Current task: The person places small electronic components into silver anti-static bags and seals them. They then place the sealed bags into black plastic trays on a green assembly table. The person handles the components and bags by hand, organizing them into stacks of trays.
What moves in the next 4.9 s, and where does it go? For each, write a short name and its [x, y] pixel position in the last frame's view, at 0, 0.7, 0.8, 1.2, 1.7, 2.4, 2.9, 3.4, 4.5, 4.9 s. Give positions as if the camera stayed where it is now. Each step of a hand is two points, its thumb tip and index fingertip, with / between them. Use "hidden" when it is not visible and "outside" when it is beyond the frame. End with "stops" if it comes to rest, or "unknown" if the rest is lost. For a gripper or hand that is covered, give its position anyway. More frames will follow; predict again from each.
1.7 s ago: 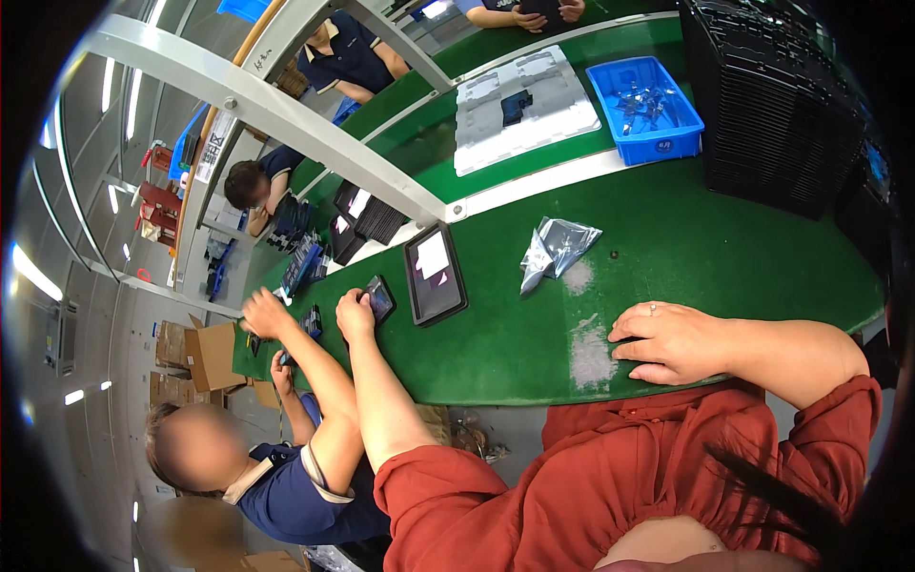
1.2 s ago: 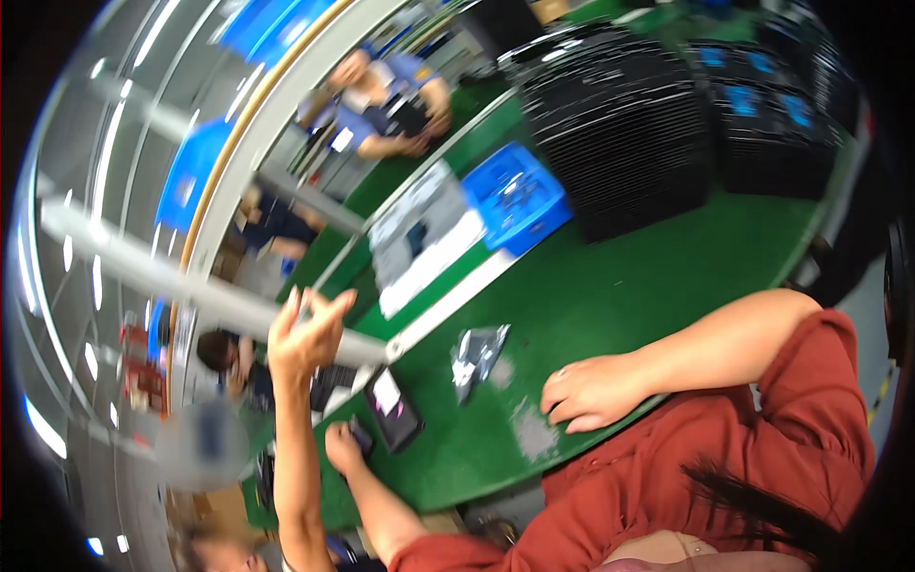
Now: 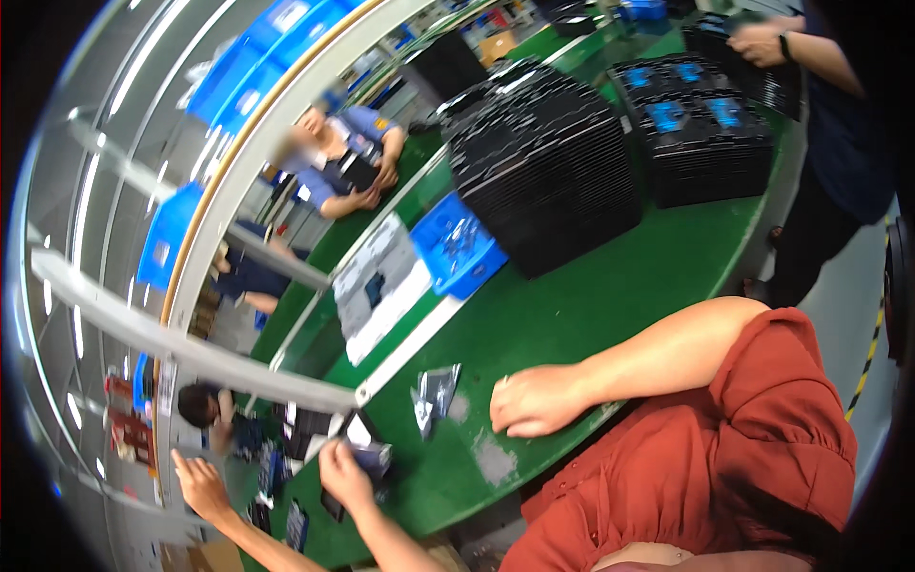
silver anti-static bag: [372, 458] [516, 408] [518, 413] [510, 425] [493, 393] [491, 382] [491, 361] [492, 371] [469, 376] [457, 390]
small blue circuit board: hidden [519, 405] [523, 410] [519, 421] [500, 388] [495, 378] [495, 358] [491, 364] [546, 315] [533, 317]
left hand: [338, 444]/[337, 441] [500, 371]/[500, 372] [509, 376]/[508, 377] [506, 379]/[510, 388] [484, 358]/[492, 365] [462, 358]/[468, 350] [497, 370]/[487, 357] [481, 369]/[478, 370] [446, 368]/[431, 351] [440, 374]/[415, 357]
right hand: [514, 435]/[502, 430] [510, 375]/[516, 365] [517, 382]/[525, 373] [514, 393]/[526, 381] [512, 407]/[525, 399] [492, 365]/[509, 373] [494, 342]/[502, 356] [493, 351]/[492, 342] [525, 290]/[526, 281] [538, 397]/[512, 377]

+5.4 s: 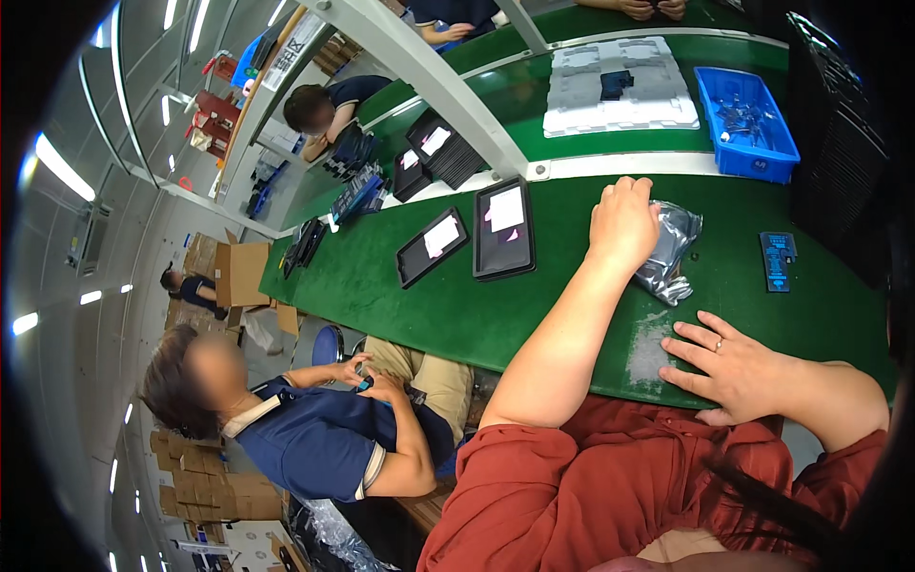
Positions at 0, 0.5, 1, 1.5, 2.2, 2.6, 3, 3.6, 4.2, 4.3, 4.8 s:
silver anti-static bag: hidden hidden hidden hidden hidden hidden hidden [319, 233] [319, 233] [329, 233] [380, 238]
left hand: [654, 211]/[645, 184] [460, 173]/[441, 159] [356, 257]/[326, 258] [359, 254]/[329, 250] [369, 266]/[345, 260] [373, 249]/[351, 243] [463, 162]/[434, 144] [500, 187]/[467, 166] [448, 200]/[433, 185] [403, 219]/[390, 202] [357, 232]/[357, 233]
right hand: [702, 419]/[668, 375] [707, 417]/[668, 374] [712, 420]/[663, 382] [697, 408]/[661, 391] [694, 402]/[664, 391] [698, 404]/[659, 385] [701, 424]/[655, 382] stops

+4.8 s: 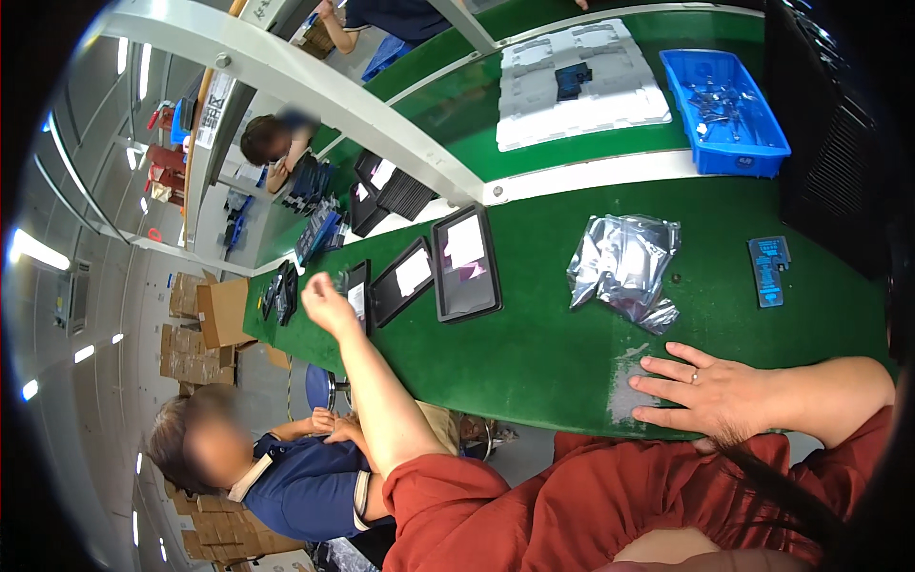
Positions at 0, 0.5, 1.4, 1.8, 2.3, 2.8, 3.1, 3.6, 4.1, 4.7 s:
silver anti-static bag: [342, 286] [751, 308] [719, 400] [707, 387] [700, 315] [746, 331] [745, 322] [733, 335] [680, 299] [648, 295]
small blue circuit board: hidden [757, 312] [729, 401] [716, 386] [700, 305] [751, 329] [751, 322] [741, 327] [769, 247] [764, 294]
left hand: [322, 276]/[322, 276] [722, 438]/[754, 362] [706, 343]/[700, 340] [680, 301]/[678, 304] [642, 237]/[643, 244] [700, 305]/[713, 272] [693, 305]/[702, 294] [699, 309]/[702, 303] [648, 266]/[654, 230] [397, 296]/[397, 275]
right hand: [695, 447]/[642, 415] [721, 283]/[702, 284] [714, 362]/[721, 354] [715, 438]/[740, 433] [748, 138]/[737, 113] [715, 281]/[710, 302] [715, 277]/[713, 302] [717, 294]/[720, 291] [770, 206]/[761, 215] [755, 267]/[756, 246]

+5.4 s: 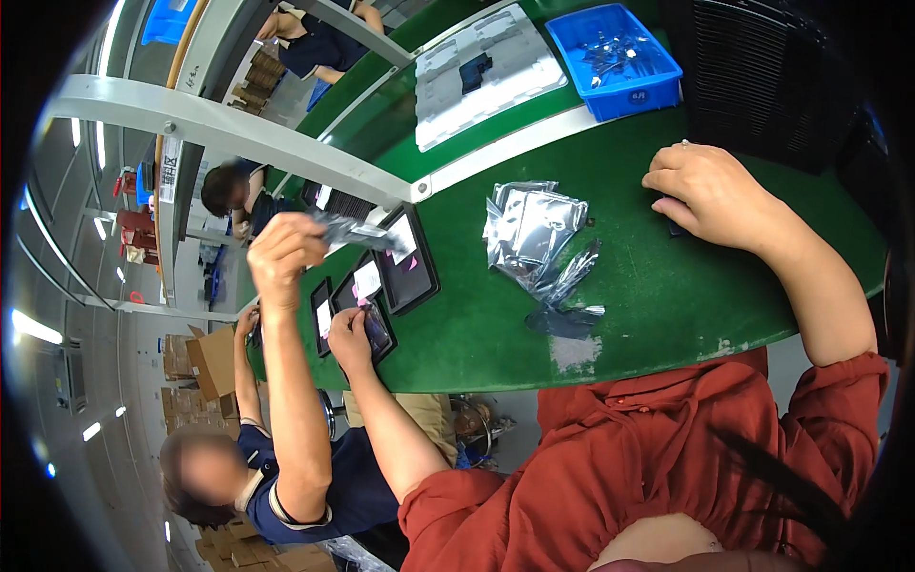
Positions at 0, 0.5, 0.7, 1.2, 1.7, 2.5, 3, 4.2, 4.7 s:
silver anti-static bag: [375, 333] [422, 351] [453, 285] [357, 255] [600, 268] [609, 326] [581, 250] [594, 258] [580, 277]
small blue circuit board: hidden [419, 347] [447, 282] [357, 254] [597, 258] [611, 316] [583, 241] [592, 240] [672, 189]
left hand: [360, 312]/[357, 309] [378, 322]/[376, 321] [399, 265]/[392, 263] [331, 248]/[329, 245] [566, 216]/[567, 206] [625, 261]/[624, 265] [534, 188]/[545, 199] [568, 204]/[567, 208] [554, 211]/[563, 193]
right hand: [664, 205]/[659, 185] [654, 223]/[646, 206] [643, 244]/[635, 228] [630, 260]/[624, 251] [627, 248]/[617, 209] [668, 319]/[682, 309] [619, 50]/[608, 40] [610, 238]/[609, 231] [661, 147]/[669, 157]

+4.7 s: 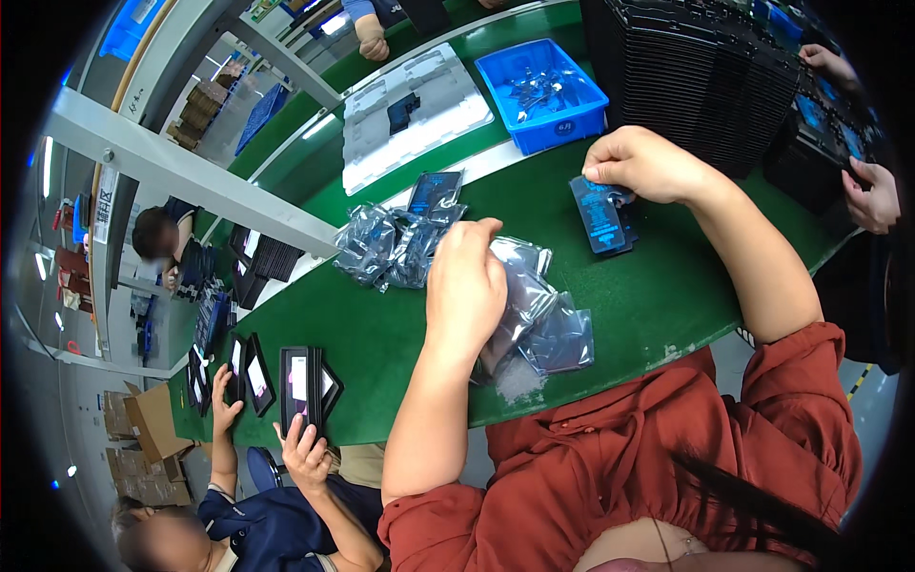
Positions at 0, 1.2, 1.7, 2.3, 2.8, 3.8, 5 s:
silver anti-static bag: [516, 309] [523, 337] hidden hidden hidden hidden hidden
small blue circuit board: [600, 213] hidden [610, 168] stops
silver anti-static bag: [435, 197] [550, 224] [539, 297] [536, 346] [460, 300] [476, 287] [526, 281]
small blue circuit board: [433, 194] [533, 215] [538, 266] [541, 337] [463, 287] [478, 279] [527, 261]
left hand: [485, 246]/[493, 228] [485, 239]/[455, 201] [526, 245]/[527, 236] [548, 280]/[542, 287] [420, 234]/[433, 238] [430, 226]/[439, 226] [506, 234]/[497, 209]
right hand: [587, 174]/[595, 183] [556, 208]/[533, 157] [539, 284]/[518, 221] [571, 301]/[591, 284] [613, 203]/[609, 196] [527, 206]/[513, 202] [527, 230]/[530, 233]

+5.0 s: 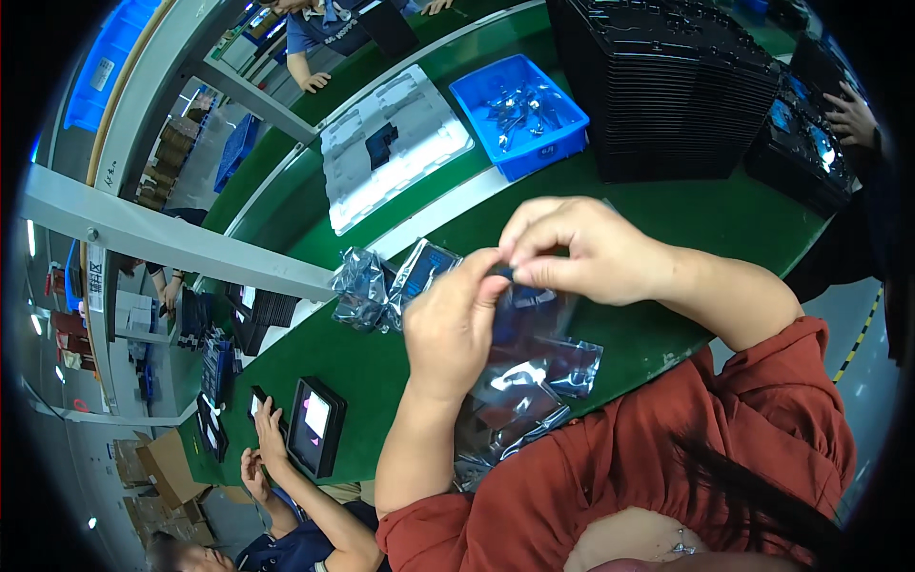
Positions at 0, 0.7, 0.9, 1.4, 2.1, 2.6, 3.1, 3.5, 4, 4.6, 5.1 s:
silver anti-static bag: [529, 322] [525, 306] [535, 326] [537, 320] [518, 302] [525, 287] [549, 307] [472, 346] [533, 353] [517, 395] [517, 395]
small blue circuit board: [528, 302] [521, 272] [538, 296] [535, 308] [516, 294] [529, 278] [552, 256] [597, 235] [602, 211] stops
silver anti-static bag with circuit board: [425, 275] [425, 275] [425, 275] [425, 275] [425, 275] [425, 275] [425, 275] [425, 275] [425, 275] [427, 235] [511, 325]
left hand: [504, 277]/[493, 254] [514, 296]/[512, 275] [525, 309]/[518, 300] [528, 311]/[522, 300] [516, 321]/[501, 312] [523, 296]/[470, 228] [541, 319]/[507, 249] [428, 331]/[412, 286] [509, 366]/[497, 328] [392, 357]/[378, 339] [495, 300]/[497, 296]
right hand: [525, 273]/[527, 273] [520, 254]/[519, 250] [530, 289]/[538, 293] [522, 286]/[525, 292] [560, 306]/[552, 298] [544, 256]/[541, 256] [550, 230]/[545, 230] [582, 194]/[584, 200] [468, 264]/[466, 234] [466, 206]/[462, 207] [547, 329]/[554, 301]

